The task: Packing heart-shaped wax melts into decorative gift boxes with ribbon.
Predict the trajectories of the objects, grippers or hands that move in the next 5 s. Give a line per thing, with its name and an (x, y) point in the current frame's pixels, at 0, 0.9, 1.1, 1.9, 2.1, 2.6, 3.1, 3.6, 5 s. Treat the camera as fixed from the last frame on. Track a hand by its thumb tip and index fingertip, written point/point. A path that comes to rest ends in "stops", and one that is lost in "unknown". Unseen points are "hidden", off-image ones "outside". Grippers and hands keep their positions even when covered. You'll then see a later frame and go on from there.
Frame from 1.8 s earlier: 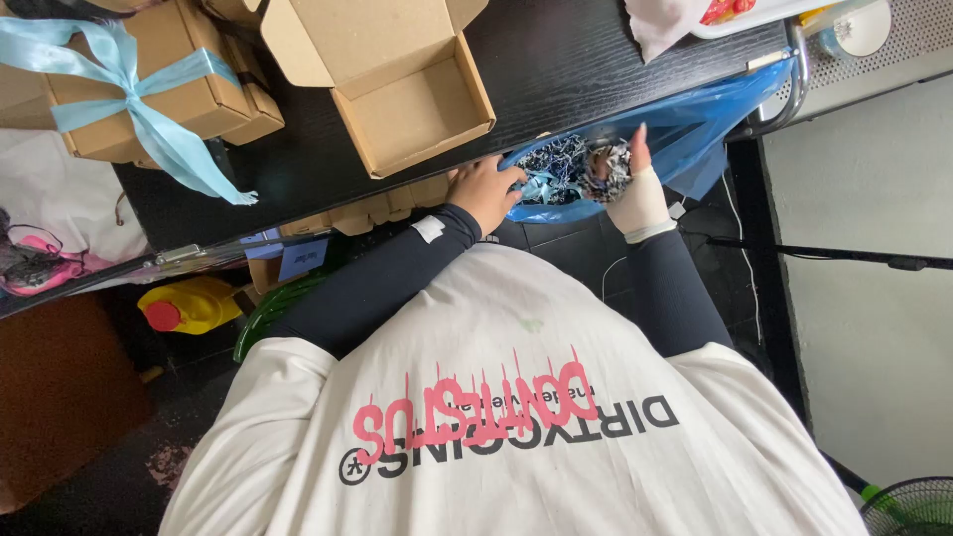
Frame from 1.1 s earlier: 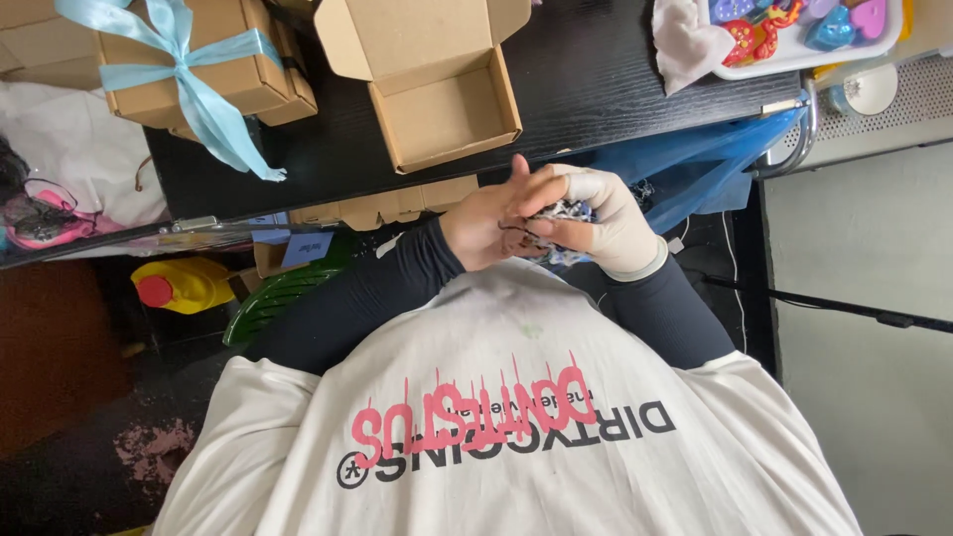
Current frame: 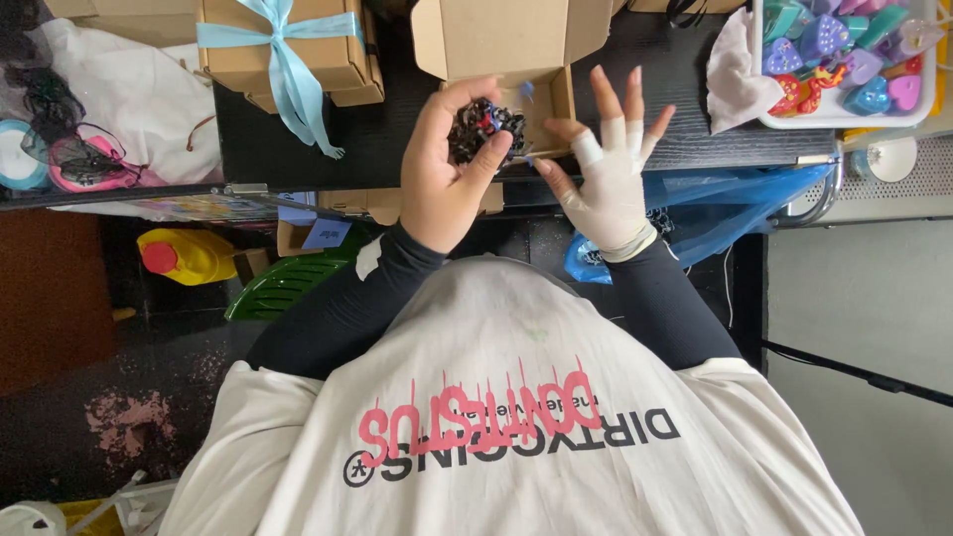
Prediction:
shredded paper filler: (485, 131) (509, 113) (500, 130) (501, 131) (507, 136) (500, 139) (491, 133) (494, 141) (518, 127)
open cardboard gift box: (514, 97) (508, 107) (503, 117) (502, 118) (505, 122) (503, 126) (497, 120) (497, 127) (518, 112)
white wiping cloth: (736, 77) (736, 77) (736, 77) (736, 77) (736, 77) (736, 77) (736, 77) (736, 77) (747, 114)
left hand: (510, 136)/(490, 82) (514, 194)/(476, 146) (495, 200)/(449, 163) (497, 175)/(458, 158) (484, 180)/(476, 135) (497, 195)/(453, 162) (500, 196)/(452, 166) (503, 194)/(452, 164) (492, 191)/(458, 127)
right hand: (536, 158)/(552, 121) (504, 198)/(514, 137) (515, 205)/(540, 135) (496, 210)/(520, 148) (507, 216)/(532, 157) (521, 205)/(548, 150) (495, 222)/(514, 149) (504, 221)/(526, 156) (738, 115)/(739, 102)

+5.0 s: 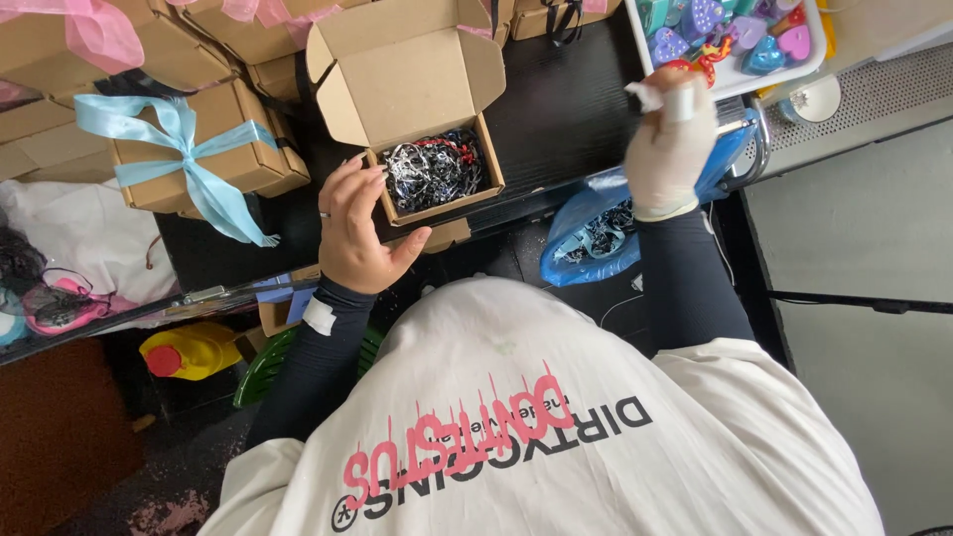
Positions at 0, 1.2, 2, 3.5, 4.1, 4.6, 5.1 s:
white wiping cloth: (649, 95) (501, 260) (463, 224) (475, 284) (496, 256) (750, 2) hidden
purple dotted heart wax melt: hidden (480, 272) (456, 247) (476, 256) (452, 259) (364, 207) (363, 199)
left hand: (431, 223)/(379, 175) (484, 264)/(503, 220) (452, 261)/(418, 162) (487, 289)/(479, 236) (480, 291)/(462, 225) (391, 220)/(357, 179) (391, 212)/(347, 166)
right hand: (643, 97)/(640, 86) (502, 294)/(467, 246) (474, 261)/(451, 230) (506, 259)/(459, 243) (503, 269)/(500, 269) outside unknown

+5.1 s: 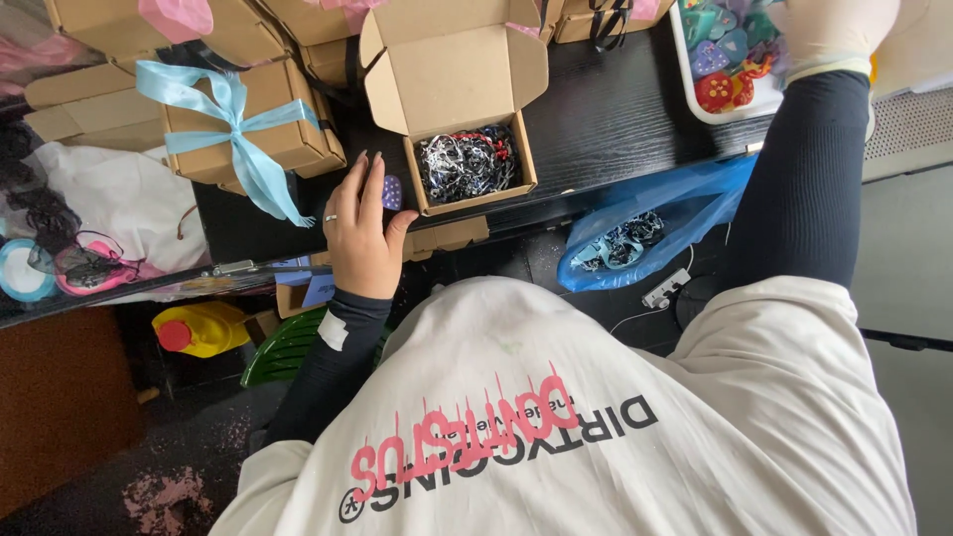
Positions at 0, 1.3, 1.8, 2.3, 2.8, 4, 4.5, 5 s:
white wiping cloth: hidden (537, 218) (497, 246) (508, 250) (523, 235) (527, 242) (499, 282) (572, 152)
pink flower-shaped wax melt: hidden (498, 264) (495, 271) (482, 256) (484, 249) (475, 247) (452, 249) (344, 237)
left hand: (415, 208)/(376, 159) (499, 295)/(494, 227) (498, 301)/(468, 199) (500, 286)/(479, 214) (501, 283)/(478, 223) (493, 285)/(468, 228) (460, 282)/(446, 237) (364, 251)/(323, 218)

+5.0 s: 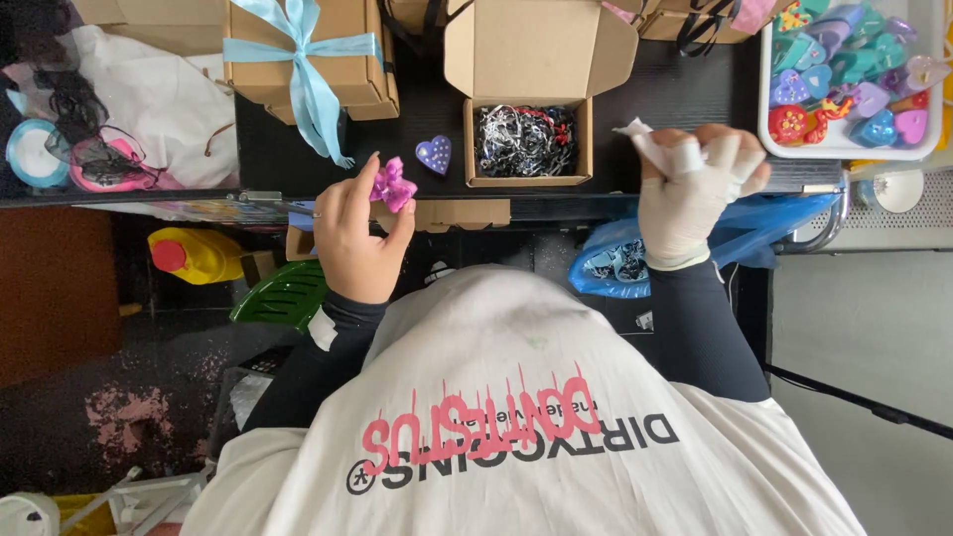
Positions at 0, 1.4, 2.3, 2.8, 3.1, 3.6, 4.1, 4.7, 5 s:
white wiping cloth: (648, 144) (704, 93) stops
pink flower-shaped wax melt: (392, 185) (390, 154) stops
black organza drawstring pouch: hidden hidden (113, 96) (129, 119) (211, 149) (279, 149) (450, 170) (568, 167) (563, 169)
black organza drawstring pouch: hidden (69, 108) (106, 75) (122, 104) (175, 93) (257, 119) (383, 229) (138, 85) (169, 94)
left hand: (407, 203)/(375, 159) (111, 157)/(72, 134) (112, 123)/(106, 110) (104, 128)/(68, 79) (178, 142)/(144, 99) (233, 149)/(233, 142) (363, 198)/(371, 205) (78, 81)/(62, 60) (167, 112)/(159, 95)
right hand: (640, 147)/(660, 141) (666, 104)/(669, 71) (665, 93)/(661, 80) (662, 93)/(657, 86) (661, 99)/(655, 93) (599, 137)/(598, 122) (446, 181)/(433, 111) (551, 182)/(555, 141) (544, 189)/(549, 149)

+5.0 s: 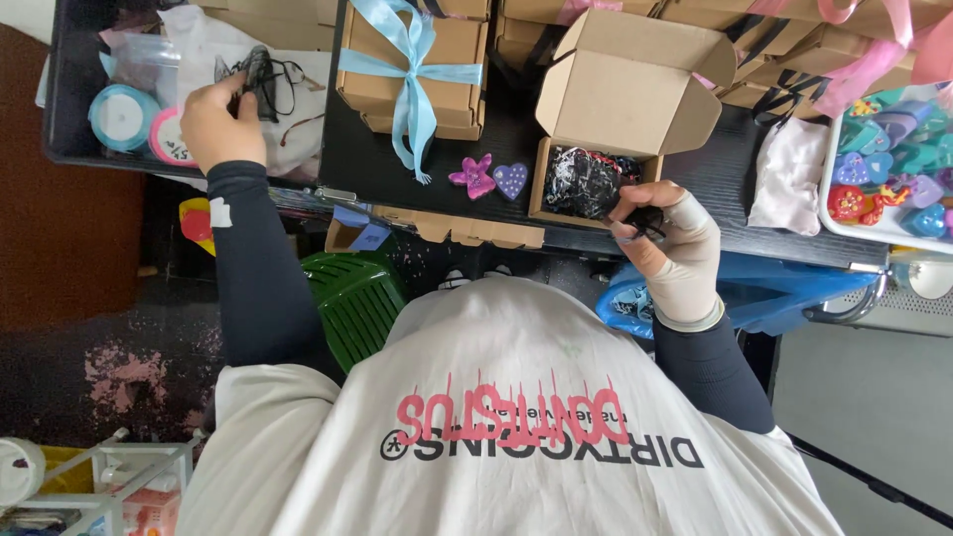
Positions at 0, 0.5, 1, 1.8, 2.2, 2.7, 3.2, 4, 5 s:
pink flower-shaped wax melt: (474, 176) (474, 176) (474, 176) (474, 176) (474, 176) (474, 176) (474, 176) (463, 193) (563, 273)
black organza drawstring pouch: (642, 222) (623, 222) (579, 237) (570, 272) (571, 309) (531, 303) (513, 321) (424, 264) (509, 293)
left hand: (242, 95)/(238, 78) (216, 74)/(187, 36) (457, 179)/(464, 171) (569, 267)/(556, 247) (561, 256)/(550, 240) (555, 288)/(556, 253) (518, 314)/(506, 291) (417, 283)/(429, 284) (518, 306)/(528, 300)
right hand: (620, 237)/(631, 201) (604, 236)/(617, 198) (594, 248)/(616, 218) (596, 295)/(602, 263) (609, 311)/(636, 300) (566, 323)/(580, 301) (546, 332)/(554, 303) (469, 206)/(456, 161) (574, 315)/(548, 249)

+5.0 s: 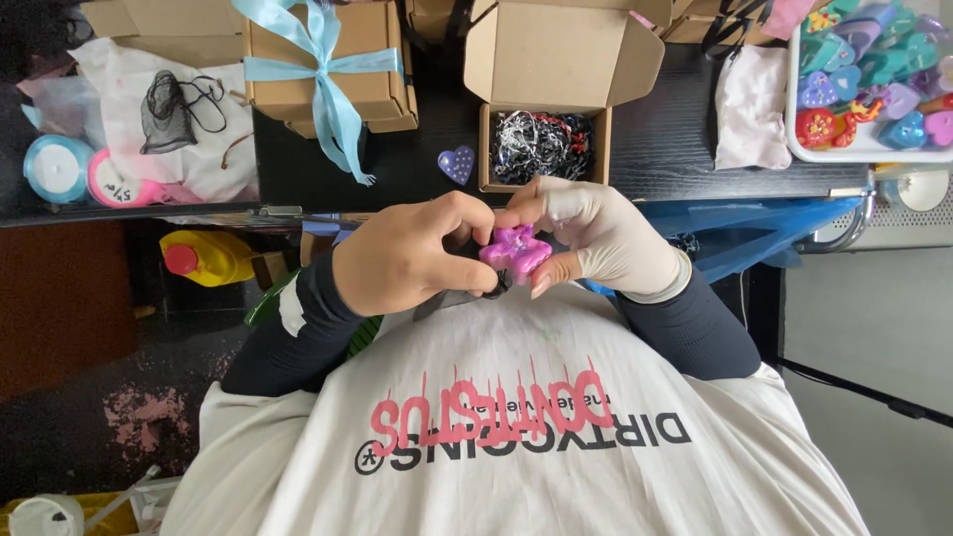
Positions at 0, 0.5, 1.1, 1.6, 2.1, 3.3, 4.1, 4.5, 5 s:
pink flower-shaped wax melt: (515, 252) (531, 237) (520, 207) (518, 203) (549, 212) (541, 197) (524, 180) (525, 190) (526, 203)
black organza drawstring pouch: (465, 280) (460, 281) (485, 250) (481, 229) (490, 234) (521, 222) (518, 211) (533, 227) (520, 247)
left hand: (478, 292)/(484, 285) (500, 242)/(502, 234) (511, 182)/(506, 173) (514, 166)/(482, 138) (478, 187)/(488, 175) (506, 193)/(499, 176) (503, 205)/(517, 151) (524, 223)/(526, 172) (517, 225)/(529, 171)
right hand: (533, 293)/(498, 228) (552, 246)/(513, 184) (556, 165)/(516, 173) (558, 179)/(526, 172) (573, 240)/(578, 195) (568, 213)/(545, 150) (529, 224)/(558, 183) (551, 185)/(559, 177) (538, 214)/(554, 209)

